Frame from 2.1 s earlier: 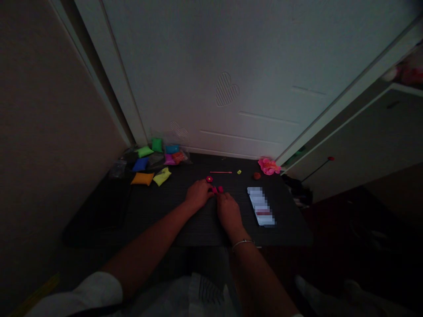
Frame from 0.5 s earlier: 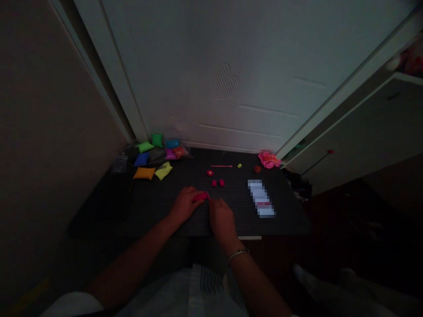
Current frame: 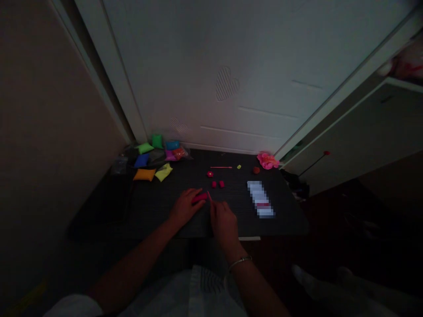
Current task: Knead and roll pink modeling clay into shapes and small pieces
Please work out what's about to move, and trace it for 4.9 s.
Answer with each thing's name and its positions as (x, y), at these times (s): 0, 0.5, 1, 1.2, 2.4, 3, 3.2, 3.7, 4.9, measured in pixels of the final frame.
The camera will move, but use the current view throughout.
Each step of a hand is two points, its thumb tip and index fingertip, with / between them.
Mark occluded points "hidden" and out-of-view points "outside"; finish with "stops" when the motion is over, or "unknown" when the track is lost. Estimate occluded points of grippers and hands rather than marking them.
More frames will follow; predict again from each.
pink plastic clay knife: (210, 198) (206, 199) (206, 199) (206, 200) (207, 201) (208, 206) (210, 207) (212, 198) (209, 201)
small pink clay piece: hidden hidden hidden hidden hidden (208, 202) (210, 201) (212, 193) (206, 194)
left hand: (204, 201)/(203, 191) (204, 200)/(205, 197) (204, 200)/(205, 198) (204, 200)/(205, 198) (204, 201)/(203, 198) (203, 201)/(202, 199) (201, 201)/(201, 199) (201, 202)/(203, 195) (207, 192)/(205, 189)
right hand: (214, 205)/(212, 203) (209, 206)/(208, 205) (209, 208)/(206, 208) (210, 209)/(206, 209) (210, 210)/(205, 209) (214, 217)/(208, 216) (214, 215)/(209, 213) (214, 205)/(211, 203) (215, 211)/(210, 204)

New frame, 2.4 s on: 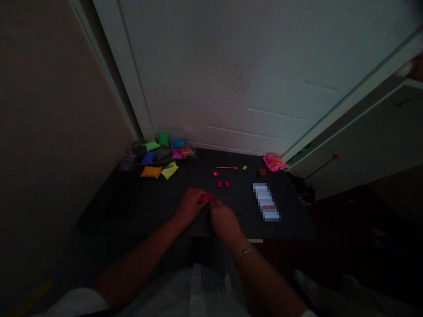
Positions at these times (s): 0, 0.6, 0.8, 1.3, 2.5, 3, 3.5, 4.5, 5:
pink plastic clay knife: (211, 201) (213, 206) (214, 207) (217, 198) (215, 201) (230, 201) hidden hidden (237, 209)
small pink clay piece: hidden (213, 202) (214, 201) (217, 193) (212, 194) (208, 193) (222, 207) (217, 209) (215, 212)
left hand: (208, 201)/(208, 198) (208, 201)/(207, 199) (206, 200)/(206, 198) (206, 201)/(208, 194) (213, 191)/(211, 188) (206, 191)/(206, 189) (220, 206)/(218, 197) (209, 196)/(215, 201) (209, 206)/(223, 215)
right hand: (215, 210)/(210, 209) (218, 217)/(212, 216) (218, 215)/(213, 213) (219, 205)/(216, 203) (221, 211)/(215, 203) (236, 206)/(232, 205) (218, 212)/(220, 196) (215, 213)/(215, 205) (212, 220)/(213, 208)

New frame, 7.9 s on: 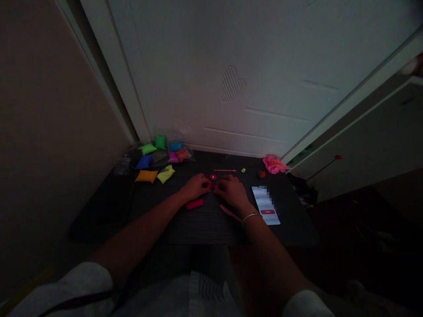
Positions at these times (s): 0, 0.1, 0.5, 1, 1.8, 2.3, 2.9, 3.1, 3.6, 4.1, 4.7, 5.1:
small pink clay piece: hidden hidden hidden hidden hidden (224, 187) (221, 188) (221, 188) (207, 205) (203, 205) hidden hidden
left hand: (210, 190)/(212, 185) (210, 189)/(213, 185) (211, 191)/(213, 184) (212, 191)/(211, 186) (209, 189)/(209, 182) (203, 210)/(201, 196) (201, 209)/(201, 199) (201, 209)/(201, 199) (201, 209)/(202, 201) (202, 209)/(204, 202) (208, 213)/(204, 203) (207, 212)/(202, 204)
right hand: (216, 191)/(217, 185) (215, 191)/(217, 186) (216, 192)/(217, 184) (216, 192)/(217, 186) (220, 191)/(220, 182) (225, 191)/(224, 184) (222, 192)/(222, 185) (222, 192)/(222, 183) (208, 208)/(207, 202) (203, 209)/(202, 200) (203, 215)/(202, 206) (203, 218)/(202, 205)

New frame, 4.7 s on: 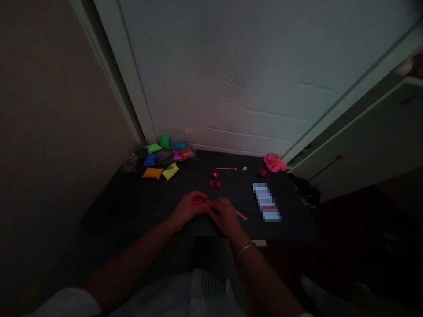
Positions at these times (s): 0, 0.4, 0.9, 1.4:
pink clay roll: (200, 202) (200, 204) (200, 207) (201, 221)
left hand: (211, 207)/(206, 198) (210, 207)/(205, 199) (192, 191)/(207, 195) (206, 200)/(212, 189)
right hand: (206, 210)/(204, 202) (206, 212)/(204, 201) (206, 211)/(206, 197) (214, 203)/(216, 183)

